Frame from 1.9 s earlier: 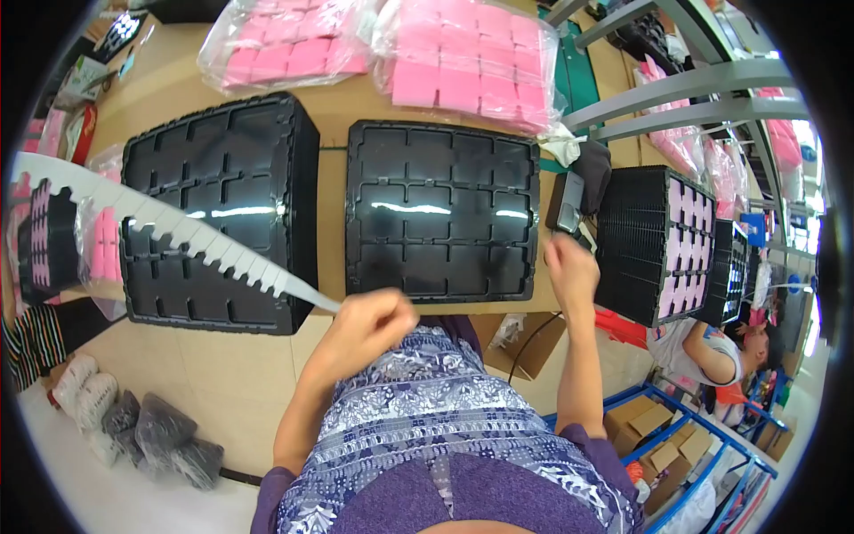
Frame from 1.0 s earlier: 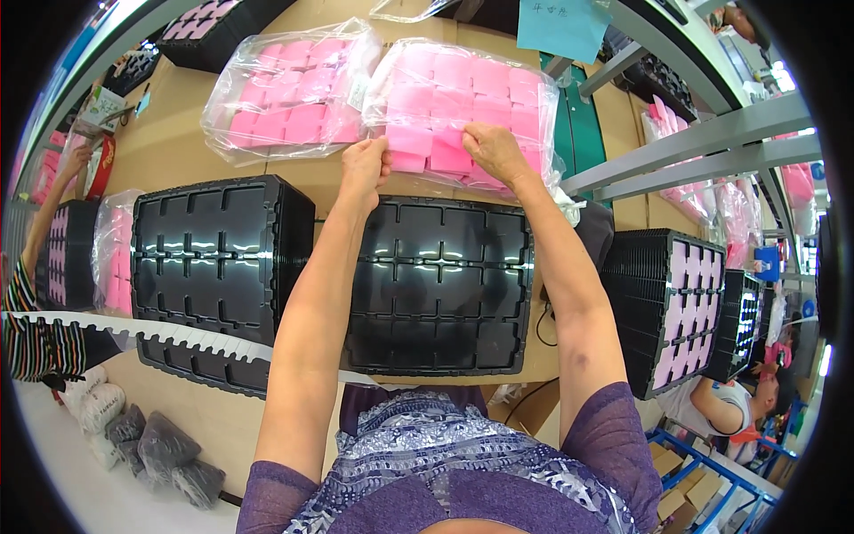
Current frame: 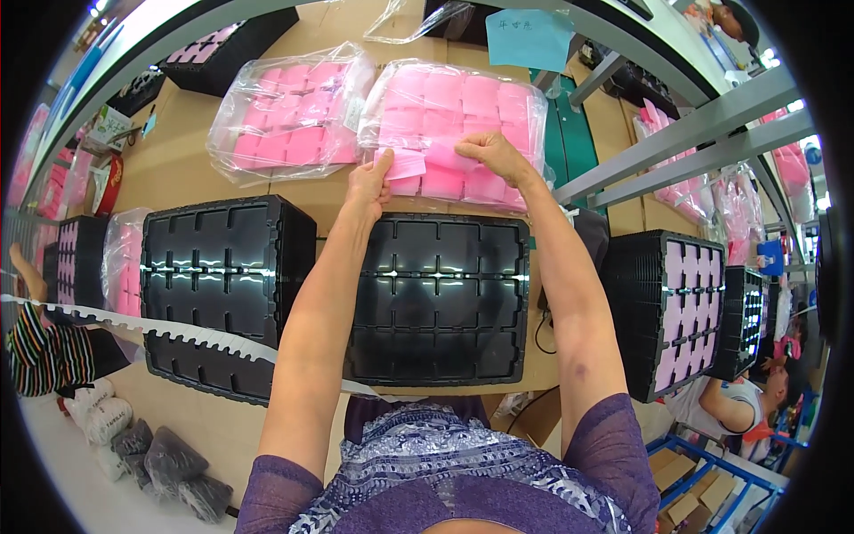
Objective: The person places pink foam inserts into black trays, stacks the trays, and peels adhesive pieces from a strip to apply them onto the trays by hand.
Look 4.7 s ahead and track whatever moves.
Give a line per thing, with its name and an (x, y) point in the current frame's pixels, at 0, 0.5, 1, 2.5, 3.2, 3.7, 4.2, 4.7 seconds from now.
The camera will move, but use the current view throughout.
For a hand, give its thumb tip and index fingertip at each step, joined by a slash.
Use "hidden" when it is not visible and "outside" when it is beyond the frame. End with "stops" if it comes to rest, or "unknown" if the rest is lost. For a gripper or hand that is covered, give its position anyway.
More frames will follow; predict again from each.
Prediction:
pink slotted foam sheet: (454, 140) (450, 139) (456, 141) (432, 287) (433, 299) stops
left hand: (392, 150)/(388, 169) (383, 145)/(352, 147) (415, 121)/(411, 123) (361, 341)/(360, 343) (356, 346)/(347, 339) (357, 352)/(354, 350) stops
right hand: (456, 145)/(457, 151) (472, 114)/(471, 120) (471, 151)/(465, 142) (513, 324)/(518, 319) (509, 343)/(518, 340) (509, 344)/(515, 345) stops

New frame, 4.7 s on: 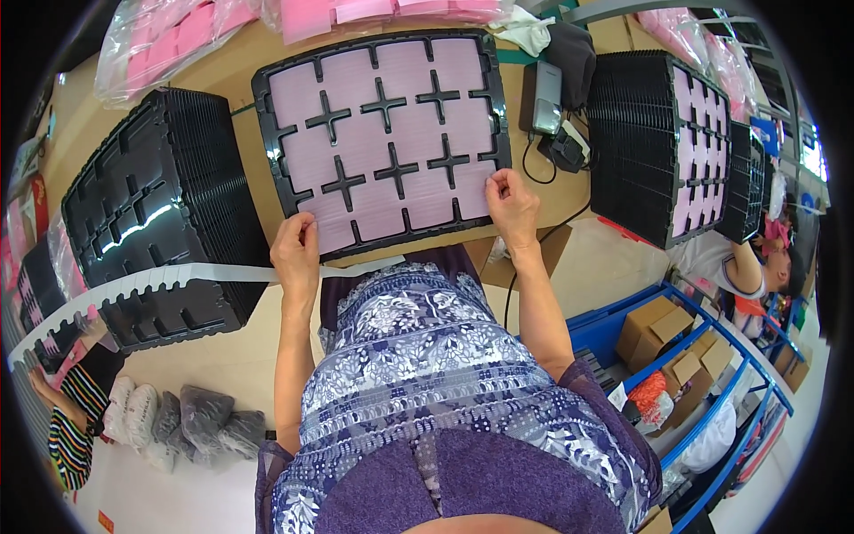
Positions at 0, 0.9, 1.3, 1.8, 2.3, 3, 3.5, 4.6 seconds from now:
pink slotted foam sheet: (390, 139) (389, 140) (389, 140) (389, 139) (385, 140) (389, 139) (391, 139) (643, 189)
black plastic tray: (390, 140) (390, 140) (390, 140) (390, 140) (390, 140) (390, 140) (390, 140) (625, 180)
left hand: (311, 223)/(309, 218) (312, 225)/(309, 219) (314, 224)/(311, 218) (314, 225)/(312, 216) (357, 254)/(329, 216) (322, 133)/(293, 106) (319, 120)/(301, 96) (499, 178)/(475, 102)
right hand: (494, 180)/(498, 179) (488, 180)/(496, 180) (488, 180)/(497, 179) (496, 182)/(502, 174) (462, 222)/(476, 183) (445, 101)/(452, 67) (453, 87)/(463, 60) (700, 229)/(719, 215)

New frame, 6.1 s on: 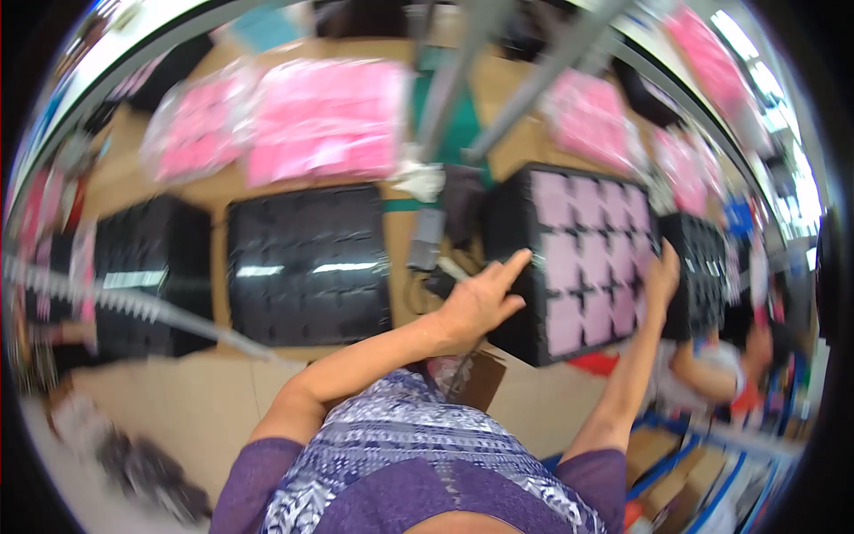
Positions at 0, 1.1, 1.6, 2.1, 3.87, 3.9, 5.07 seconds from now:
white notched adhesive strip: (147, 307) (168, 265) (140, 292) (139, 309) (153, 367) (151, 362) (143, 338)
small white adhesive piece: hidden hidden hidden (231, 339) (279, 220) (278, 221) (297, 246)
left hand: (517, 304)/(522, 253) (208, 321)/(217, 309) (238, 333)/(232, 327) (218, 328)/(221, 336) (244, 339)/(245, 349) (245, 340)/(246, 349) (240, 348)/(236, 326)
right hand: (660, 257)/(666, 240) (273, 343)/(285, 352) (231, 334)/(230, 324) (232, 332)/(236, 330) (280, 219)/(286, 214) (280, 219)/(285, 214) (294, 242)/(297, 247)

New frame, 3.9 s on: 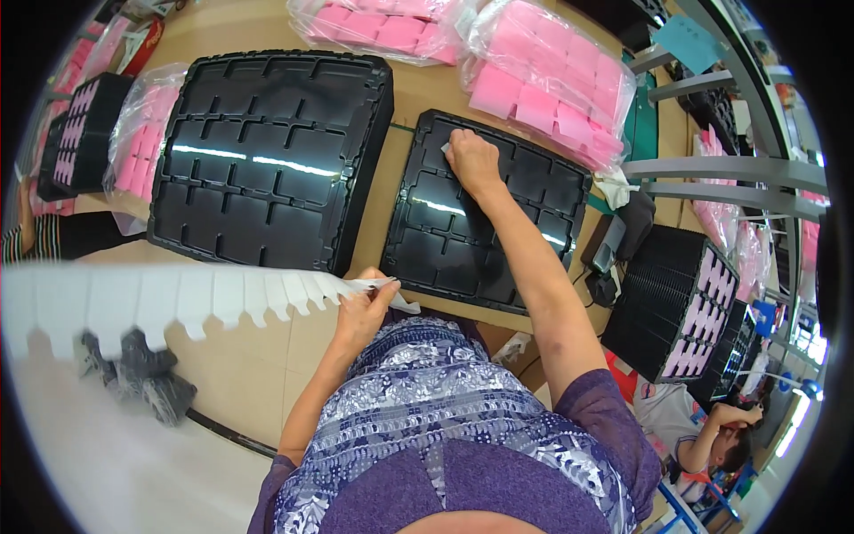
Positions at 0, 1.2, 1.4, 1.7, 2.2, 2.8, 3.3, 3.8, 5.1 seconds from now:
white notched adhesive strip: (247, 292) (247, 260) (273, 203) (277, 205) (289, 201) (272, 237) (272, 248) (258, 262) (290, 281)
small white adhesive piece: (446, 148) (491, 195) hidden hidden hidden hidden hidden hidden hidden
small white adhesive piece: hidden hidden hidden hidden hidden hidden (407, 285) (557, 191) (555, 183)
left hand: (395, 282)/(388, 292) (398, 295)/(396, 265) (424, 296)/(423, 253) (407, 283)/(397, 257) (406, 301)/(412, 270) (399, 283)/(400, 279) (400, 275)/(401, 276) (406, 289)/(399, 298) (422, 280)/(417, 284)
right hand: (448, 147)/(458, 145) (489, 189)/(490, 196) (442, 245)/(434, 248) (410, 268)/(407, 288) (409, 287)/(408, 303) (422, 286)/(417, 277) (416, 287)/(421, 280) (563, 190)/(561, 191) (559, 185)/(567, 187)

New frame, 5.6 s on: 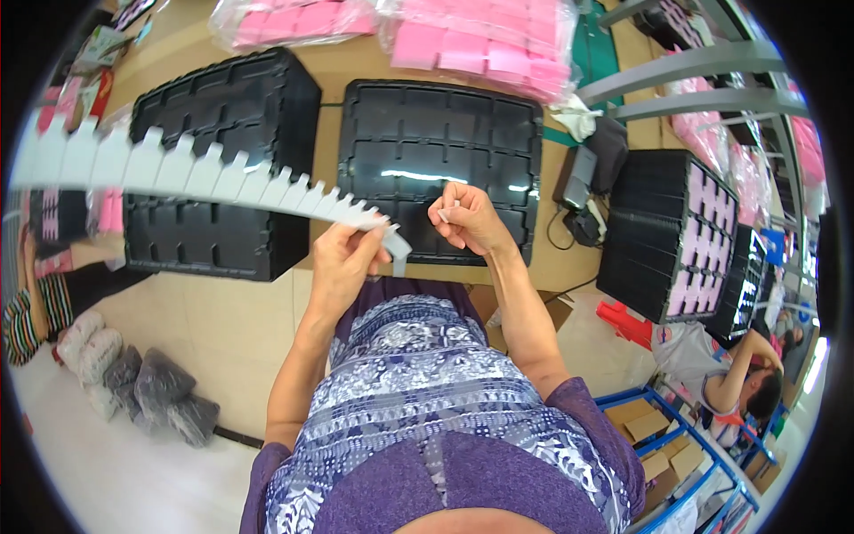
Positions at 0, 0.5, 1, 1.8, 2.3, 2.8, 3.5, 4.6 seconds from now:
white notched adhesive strip: (247, 186) (222, 173) (230, 202) (276, 265) (282, 275) (276, 250) (246, 229) (215, 344)
small white adhesive piece: hidden hidden (378, 225) (502, 230) (502, 231) (568, 299) hidden hidden
small white adhesive piece: hidden hidden hidden hidden hidden hidden (391, 238) (371, 225)
left hand: (379, 230)/(384, 223) (369, 232)/(371, 225) (369, 213)/(375, 219) (395, 248)/(391, 259) (397, 252)/(391, 262) (383, 250)/(381, 240) (385, 246)/(390, 234) (325, 294)/(321, 306)
right hand: (443, 214)/(449, 209) (389, 202)/(379, 213) (392, 231)/(394, 225) (510, 228)/(513, 229) (505, 232)/(512, 230) (566, 301)/(570, 304) (396, 253)/(394, 240) (377, 220)/(380, 216)

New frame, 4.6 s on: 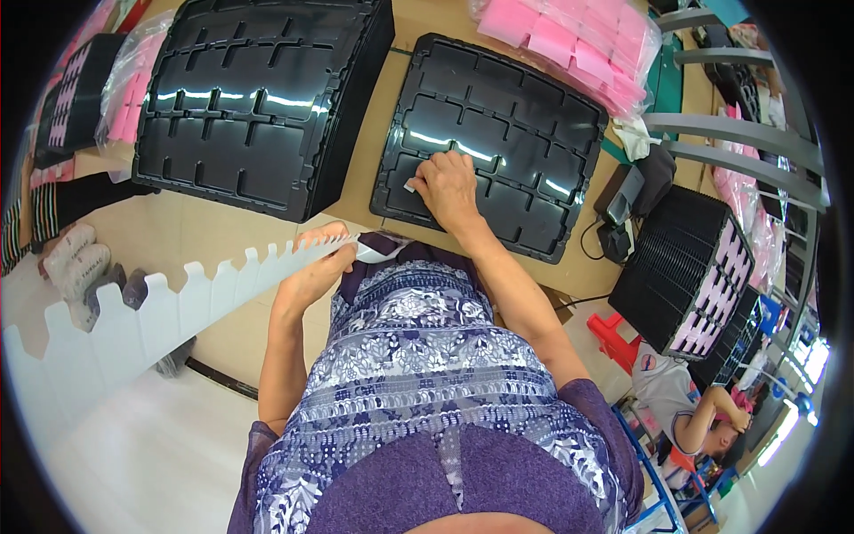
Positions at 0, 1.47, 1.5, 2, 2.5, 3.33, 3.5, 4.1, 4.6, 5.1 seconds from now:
white notched adhesive strip: (227, 288) (231, 123) stops
pink slotted foam sheet: hidden (579, 25) (579, 25) (581, 16) (599, 20) (554, 84) (534, 107) (508, 145) stops
left hand: (351, 247)/(343, 259) (370, 283)/(360, 295) (389, 292)/(376, 302) (489, 50)/(489, 59) (536, 10)/(523, 12) (446, 80)/(450, 79) (428, 117)/(423, 111) (397, 177)/(391, 171) (396, 181)/(396, 177) (396, 179)/(398, 174)
right hand: (417, 181)/(421, 178) (582, 292)/(585, 292) (589, 260)/(589, 263) (568, 42)/(571, 40) (596, 60)/(597, 54) (594, 163)/(587, 163) (573, 189)/(566, 194) (552, 221)/(553, 228) stops

